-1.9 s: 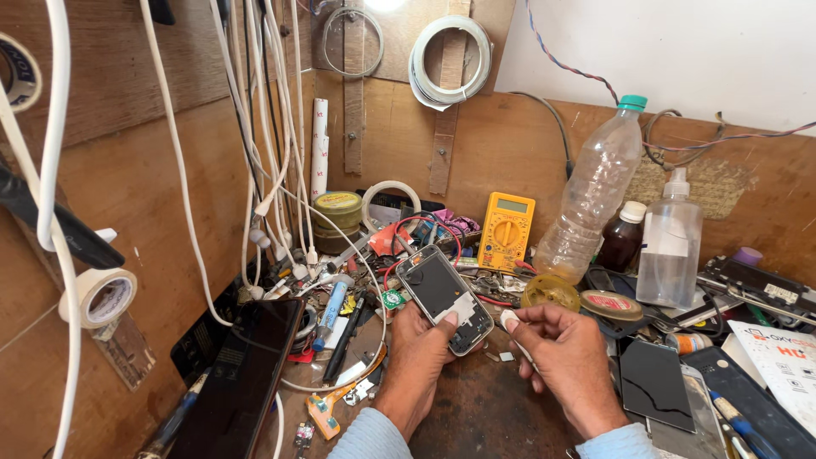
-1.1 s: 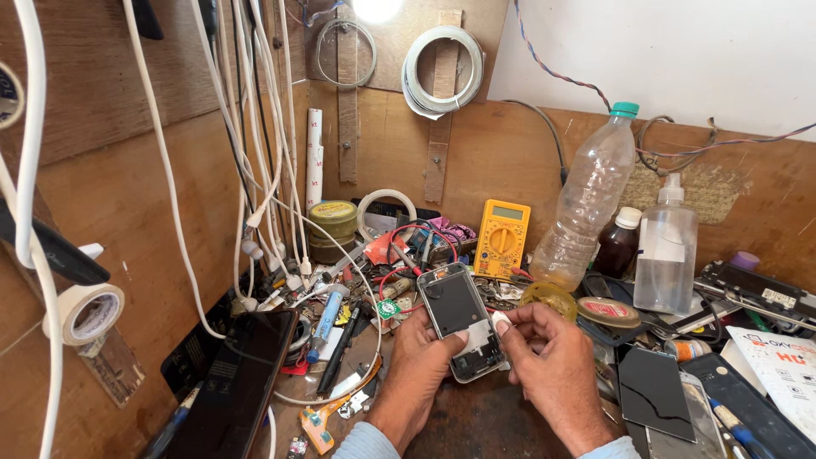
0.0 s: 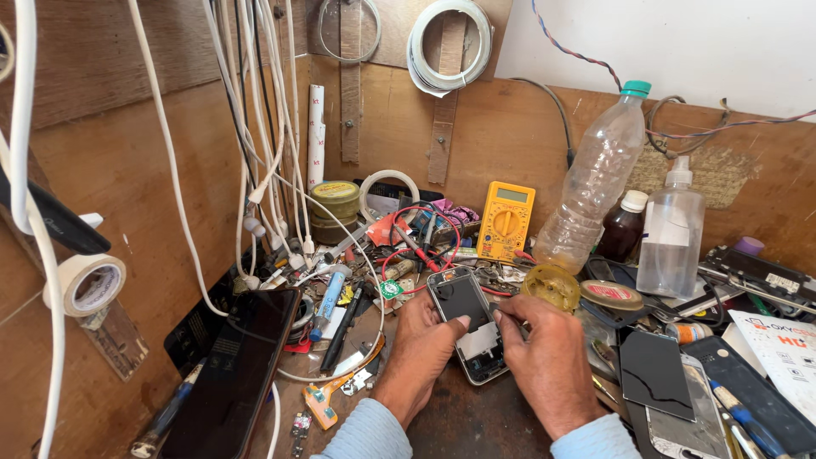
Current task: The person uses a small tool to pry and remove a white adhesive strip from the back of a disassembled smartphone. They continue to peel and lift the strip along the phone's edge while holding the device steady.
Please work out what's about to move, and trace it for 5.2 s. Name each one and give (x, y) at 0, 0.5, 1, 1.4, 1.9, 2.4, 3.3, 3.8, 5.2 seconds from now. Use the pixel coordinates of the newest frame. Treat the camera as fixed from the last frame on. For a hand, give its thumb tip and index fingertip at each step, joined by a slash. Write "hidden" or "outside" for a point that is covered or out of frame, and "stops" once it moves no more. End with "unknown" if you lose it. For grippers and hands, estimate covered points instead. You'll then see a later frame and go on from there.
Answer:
disassembled smartphone frame: (468, 325) (466, 325) (468, 324) (464, 316) (476, 323) (487, 352) (467, 294) (461, 335) (472, 334)
small white and yellow prying knife: (520, 328) (517, 331) (515, 335) (534, 338) (528, 346) (556, 342) (550, 355) (540, 338) (524, 332)
left hand: (469, 320)/(465, 296) (470, 321)/(463, 294) (467, 320)/(466, 294) (454, 309)/(454, 288) (467, 313)/(471, 291) (483, 329)/(486, 300) (433, 292)/(430, 275) (439, 300)/(434, 281) (453, 309)/(447, 284)
right hand: (499, 315)/(502, 305) (498, 312)/(496, 308) (497, 308)/(499, 316) (518, 295)/(520, 296) (505, 304)/(503, 313) (531, 295)/(525, 310) (536, 295)/(529, 319) (530, 294)/(515, 288) (498, 320)/(503, 308)

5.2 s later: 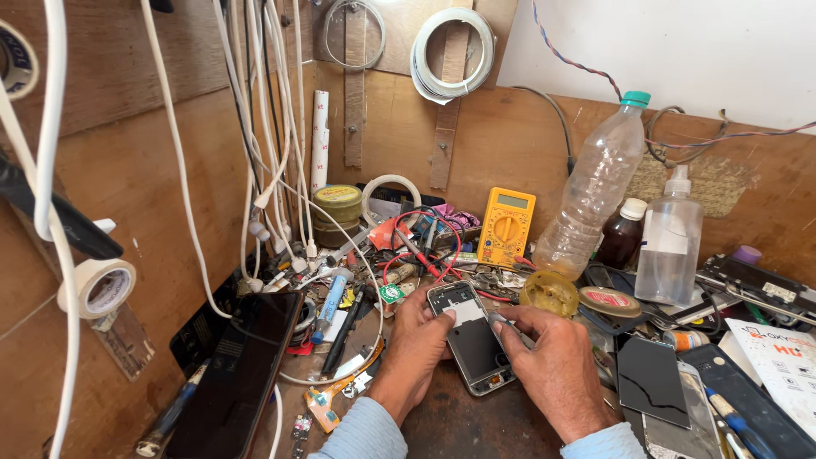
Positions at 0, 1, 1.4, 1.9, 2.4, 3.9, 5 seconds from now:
small white and yellow prying knife: (523, 337) (519, 334) (530, 356) (528, 355) (508, 330) (507, 329) (526, 361)
right hand: (497, 325)/(503, 312) (500, 327)/(504, 320) (507, 330)/(504, 330) (507, 328)/(504, 329) (497, 327)/(501, 322) (497, 323)/(498, 318) (503, 340)/(509, 351)

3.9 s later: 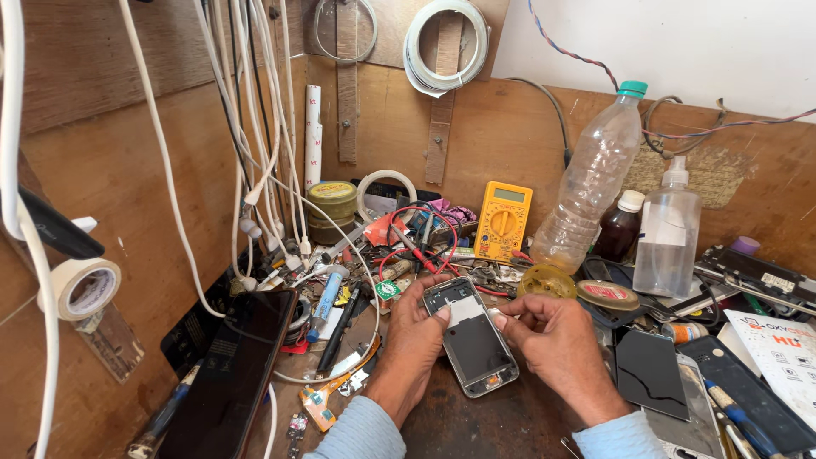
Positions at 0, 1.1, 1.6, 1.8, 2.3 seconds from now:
disassembled smartphone frame: (471, 337) (464, 337) (463, 329) (461, 324) (456, 310)
small white and yellow prying knife: (505, 324) (525, 356) (530, 358) (542, 344) (531, 354)
left hand: (450, 309)/(446, 278) (444, 307)/(439, 274) (441, 301)/(436, 271) (436, 299)/(433, 272) (437, 290)/(441, 277)
right hand: (495, 319)/(496, 314) (501, 335)/(508, 346) (504, 336)/(505, 342) (514, 312)/(518, 322) (500, 328)/(507, 341)

